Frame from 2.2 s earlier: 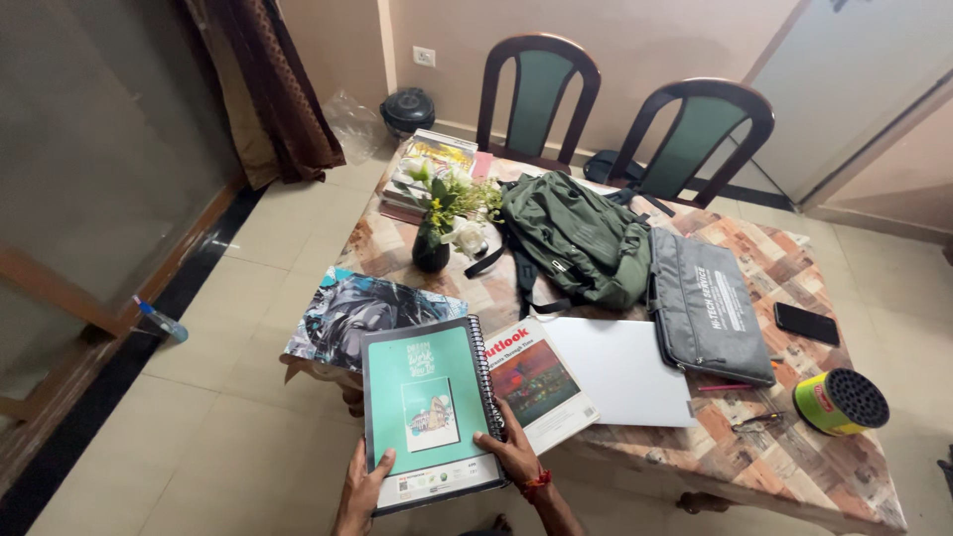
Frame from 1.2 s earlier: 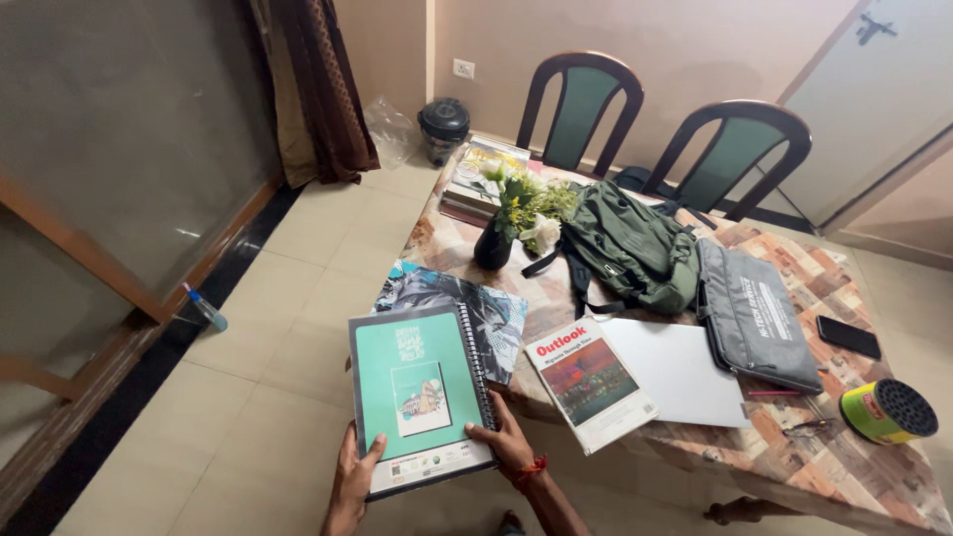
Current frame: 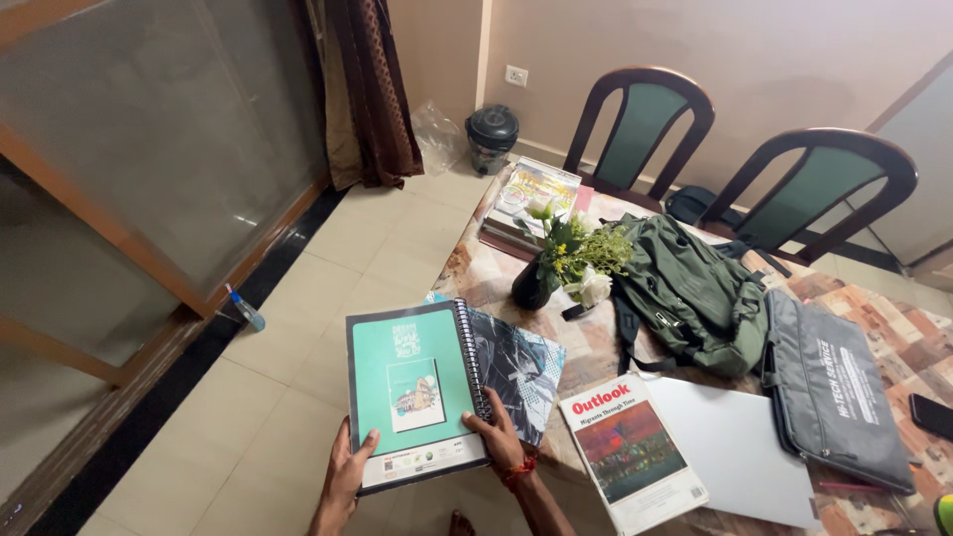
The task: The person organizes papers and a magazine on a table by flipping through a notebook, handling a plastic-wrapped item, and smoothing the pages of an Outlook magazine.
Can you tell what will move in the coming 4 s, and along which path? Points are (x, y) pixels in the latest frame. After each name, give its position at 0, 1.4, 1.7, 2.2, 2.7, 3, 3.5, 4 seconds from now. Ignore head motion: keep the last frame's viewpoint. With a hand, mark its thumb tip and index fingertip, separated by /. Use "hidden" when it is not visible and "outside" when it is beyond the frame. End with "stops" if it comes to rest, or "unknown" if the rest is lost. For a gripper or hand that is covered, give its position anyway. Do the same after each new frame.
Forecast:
teal spiral notebook: (415, 393) (351, 350) (348, 341) (357, 306) (376, 277) (388, 260) (390, 236) (398, 227)
left hand: (375, 430)/(373, 416) (306, 372)/(312, 360) (303, 361)/(310, 348) (314, 326)/(321, 316) (333, 291)/(340, 284) (349, 272)/(355, 265) (351, 241)/(361, 237) (362, 229)/(372, 225)
right hand: (466, 414)/(480, 387) (387, 376)/(415, 357) (383, 371)/(415, 355) (386, 331)/(419, 318) (405, 307)/(432, 299) (410, 286)/(440, 282) (405, 267)/(432, 265) (405, 253)/(431, 254)

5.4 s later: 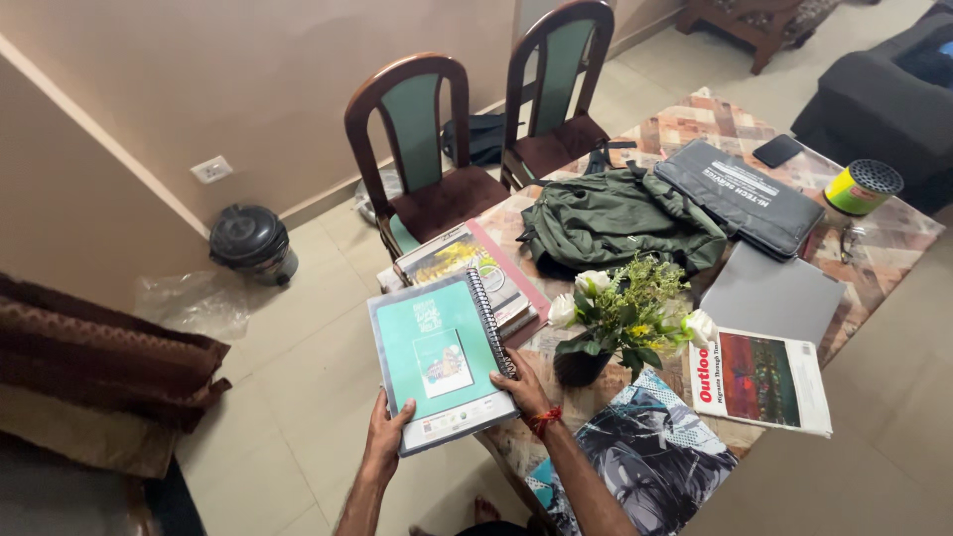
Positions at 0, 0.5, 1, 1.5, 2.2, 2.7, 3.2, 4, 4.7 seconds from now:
teal spiral notebook: (442, 357) (445, 333) (443, 326) (451, 306) (453, 294) stops
left hand: (412, 401)/(403, 382) (419, 368)/(411, 352) (423, 358)/(418, 342) (434, 344)/(437, 335) (453, 340)/(444, 330) (450, 341)/(416, 305) (461, 356)/(430, 311) stops
right hand: (490, 374)/(492, 350) (486, 347)/(490, 329) (477, 332)/(492, 311) (488, 310)/(501, 282) (500, 289)/(503, 267) (505, 302)/(491, 273) (474, 312)/(493, 282) (462, 326)/(490, 290) (461, 335)/(490, 294)

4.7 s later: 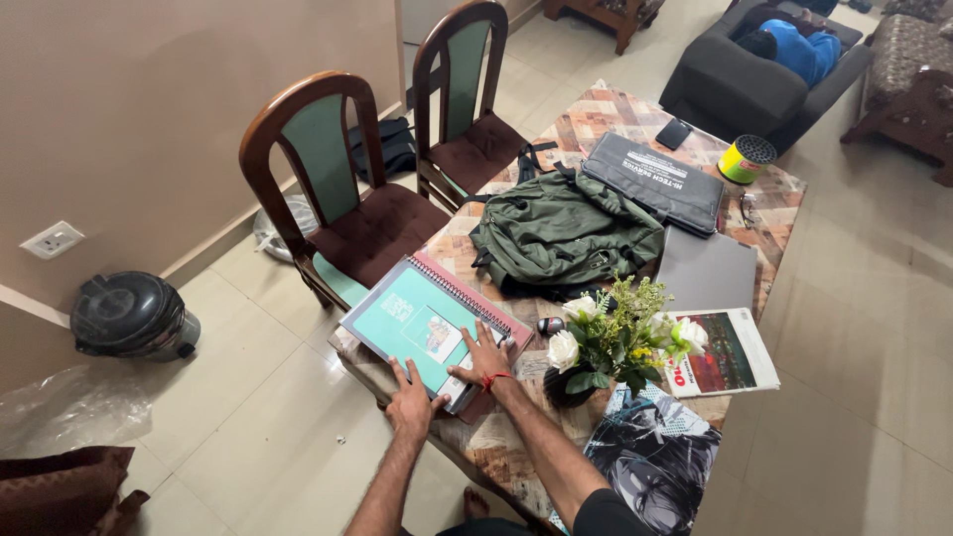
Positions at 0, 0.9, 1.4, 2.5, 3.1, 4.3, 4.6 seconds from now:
left hand: (451, 397)/(404, 355) (448, 400)/(404, 353) (446, 407)/(405, 353) (431, 378)/(409, 346) stops
right hand: (443, 373)/(461, 322) (444, 384)/(453, 349) (447, 363)/(448, 329) (438, 365)/(444, 333) (434, 358)/(439, 325) (437, 351)/(443, 320) (450, 345)/(463, 317)

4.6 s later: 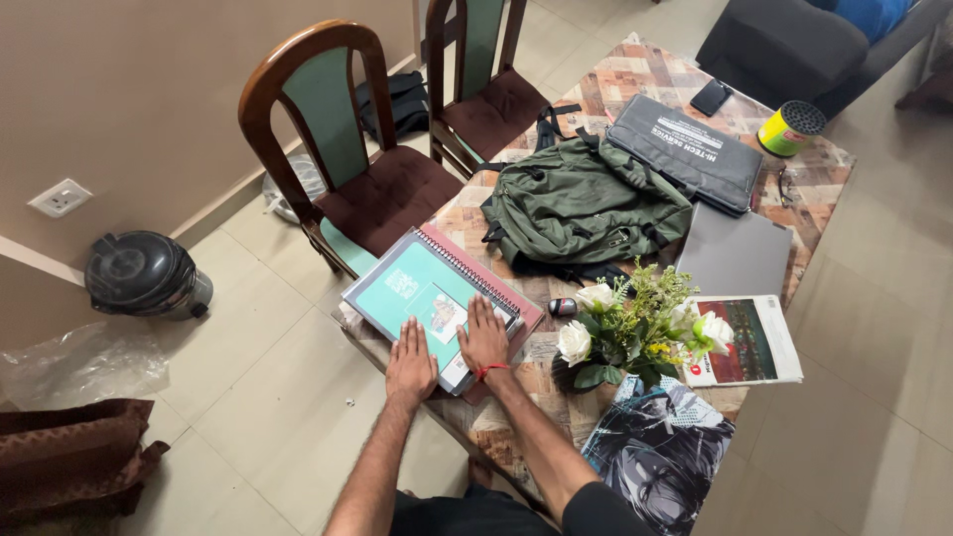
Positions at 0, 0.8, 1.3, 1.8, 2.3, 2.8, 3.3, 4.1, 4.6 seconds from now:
left hand: (434, 353)/(417, 320) (436, 352)/(418, 320) (439, 349)/(418, 319) (440, 350)/(419, 318) (439, 348)/(419, 317) (439, 351)/(419, 320) (445, 359)/(420, 321) (438, 388)/(420, 351) (425, 421)/(409, 393)
right hand: (457, 325)/(471, 295) (424, 324)/(417, 296) (413, 306)/(398, 281) (394, 275)/(392, 246) (413, 272)/(426, 245) (440, 304)/(458, 275) (457, 339)/(478, 308) (464, 376)/(480, 342) (485, 396)/(494, 370)

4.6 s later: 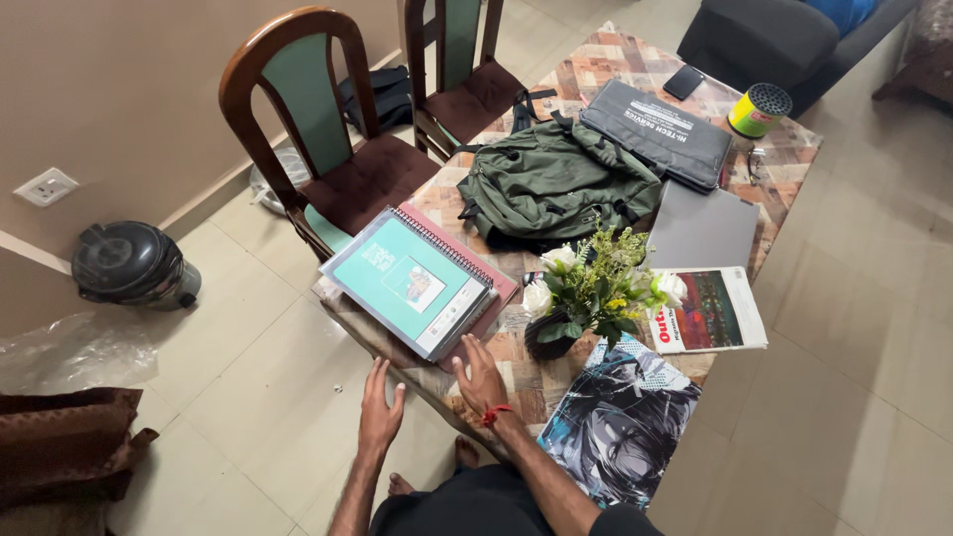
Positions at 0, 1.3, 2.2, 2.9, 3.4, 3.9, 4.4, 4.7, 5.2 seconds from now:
left hand: (400, 384)/(386, 359) (440, 478)/(422, 452) (499, 476)/(476, 452) (539, 485)/(509, 467) (563, 508)/(534, 489) (607, 516)/(579, 492) (653, 495)/(624, 470) (690, 462)/(663, 442) (729, 431)/(705, 410)
right hand: (457, 359)/(466, 336) (532, 434)/(539, 405) (590, 432)/(587, 402) (621, 421)/(610, 392) (645, 449)/(635, 417) (690, 455)/(681, 423) (739, 433)/(728, 404) (769, 406)/(755, 377) (815, 377)/(798, 352)

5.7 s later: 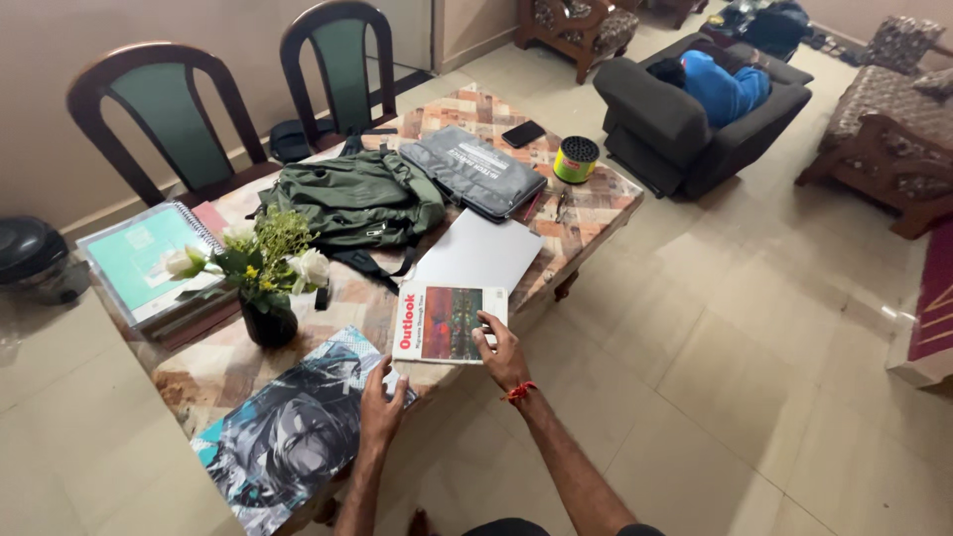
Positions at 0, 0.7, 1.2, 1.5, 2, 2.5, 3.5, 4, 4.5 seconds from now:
Outlook magazine: (450, 323) (450, 323) (450, 323) (450, 323) (447, 330) (447, 331) (436, 319) (428, 308) (414, 313)
left hand: (404, 377)/(388, 357) (403, 350)/(389, 335) (407, 339)/(389, 331) (418, 336)/(399, 329) (452, 339)/(438, 341) (454, 352)/(442, 358) (445, 332)/(428, 317) (442, 315)/(424, 295) (398, 351)/(367, 334)
right hand: (475, 330)/(479, 311) (460, 299)/(462, 283) (443, 275)/(441, 262) (445, 271)/(442, 260) (448, 287)/(447, 279) (453, 299)/(450, 287) (455, 308)/(449, 296) (447, 299)/(433, 318) (446, 297)/(432, 278)

